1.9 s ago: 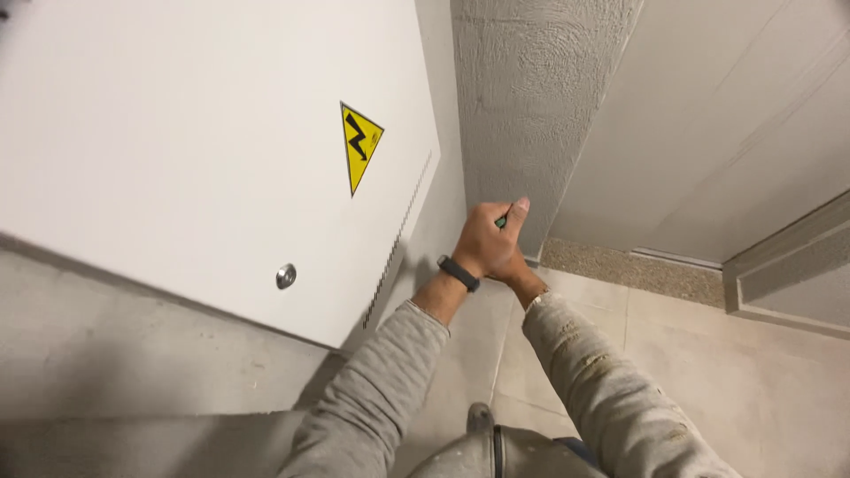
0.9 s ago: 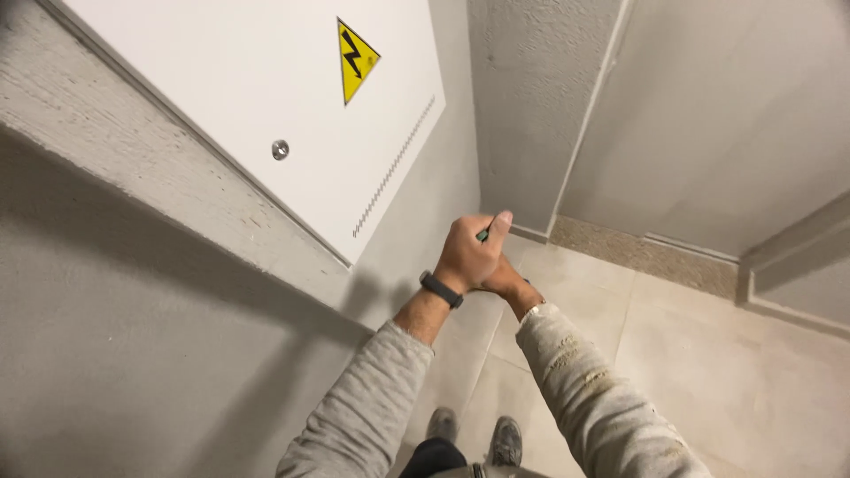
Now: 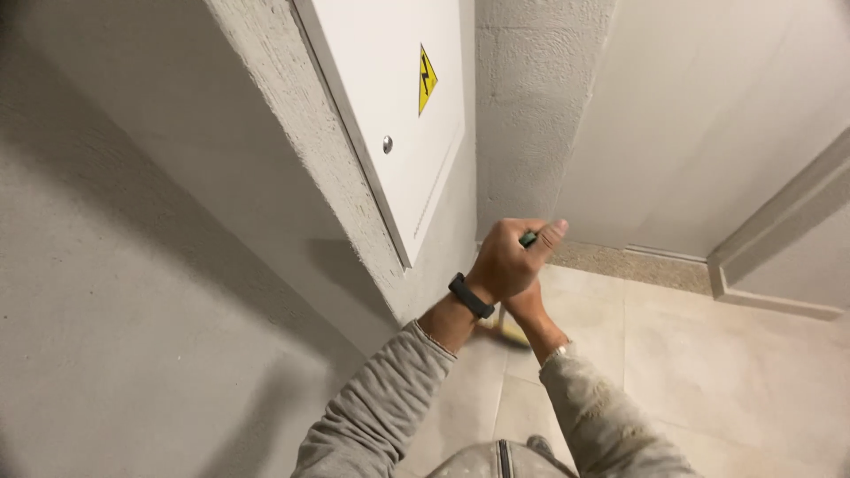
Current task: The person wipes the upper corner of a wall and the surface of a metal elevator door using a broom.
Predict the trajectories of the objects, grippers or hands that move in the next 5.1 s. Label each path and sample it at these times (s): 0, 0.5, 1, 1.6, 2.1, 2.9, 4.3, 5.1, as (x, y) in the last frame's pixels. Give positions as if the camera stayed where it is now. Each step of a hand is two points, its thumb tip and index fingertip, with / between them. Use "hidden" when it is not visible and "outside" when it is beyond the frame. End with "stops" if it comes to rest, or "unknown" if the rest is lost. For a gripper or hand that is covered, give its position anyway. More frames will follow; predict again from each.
broom with green-tipped handle: (506, 303) (498, 257) (533, 274) (495, 307) (503, 270) (448, 340) (593, 373) outside
left hand: (562, 226)/(535, 261) (565, 244)/(548, 264) (601, 209)/(574, 241) (578, 205)/(553, 242) (554, 246)/(538, 266) (471, 238)/(449, 271) (696, 409)/(646, 420) outside
right hand: (490, 266)/(496, 246) (500, 247)/(498, 238) (509, 230)/(518, 218) (488, 259)/(495, 250) (517, 240)/(501, 244) (441, 298)/(442, 300) (554, 334)/(540, 335) (489, 445)/(482, 415)

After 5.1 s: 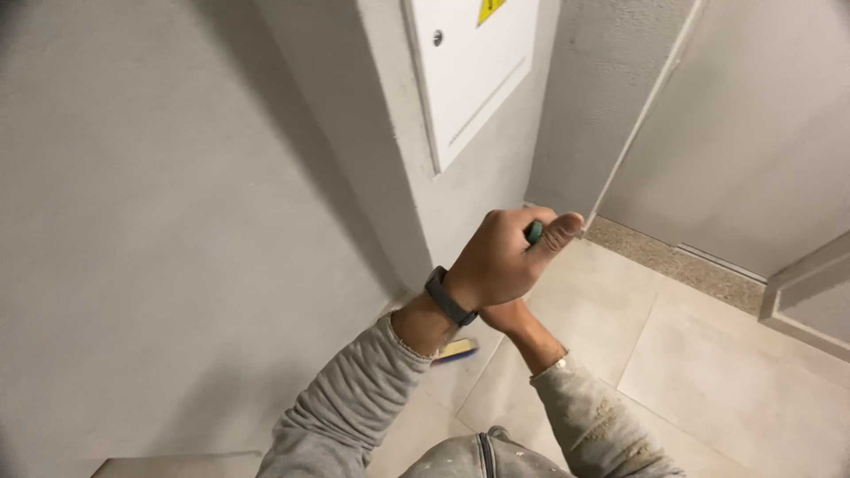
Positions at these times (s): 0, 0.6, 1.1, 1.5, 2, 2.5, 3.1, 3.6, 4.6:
broom with green-tipped handle: (481, 316) (475, 302) (385, 352) (418, 338) (325, 401) (320, 414) (295, 371) (286, 394) (269, 356)
left hand: (575, 231)/(552, 255) (470, 258)/(466, 278) (393, 305)/(374, 333) (383, 345)/(376, 356) (313, 360)/(311, 378) (305, 387)/(293, 405) (226, 362)/(230, 393) (254, 389)/(251, 405) (213, 357)/(214, 378)
right hand: (460, 280)/(461, 260) (448, 282)/(452, 290) (380, 321)/(384, 323) (399, 327)/(400, 324) (330, 356)/(328, 348) (328, 379)/(328, 366) (318, 358)/(327, 357) (290, 352)/(292, 348) (284, 339)/(301, 341)

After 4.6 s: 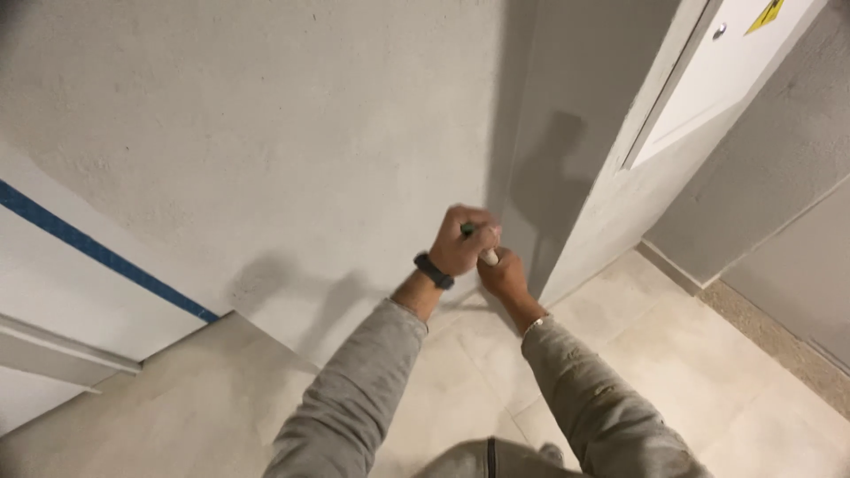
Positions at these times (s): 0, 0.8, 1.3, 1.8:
broom with green-tipped handle: (487, 256) (479, 302) (507, 278) (488, 288)
left hand: (492, 230)/(481, 248) (535, 234)/(502, 254) (536, 239)/(514, 259) (542, 234)/(514, 250)
right hand: (477, 252)/(483, 261) (466, 263)/(474, 244) (474, 264)/(481, 256) (480, 249)/(492, 231)

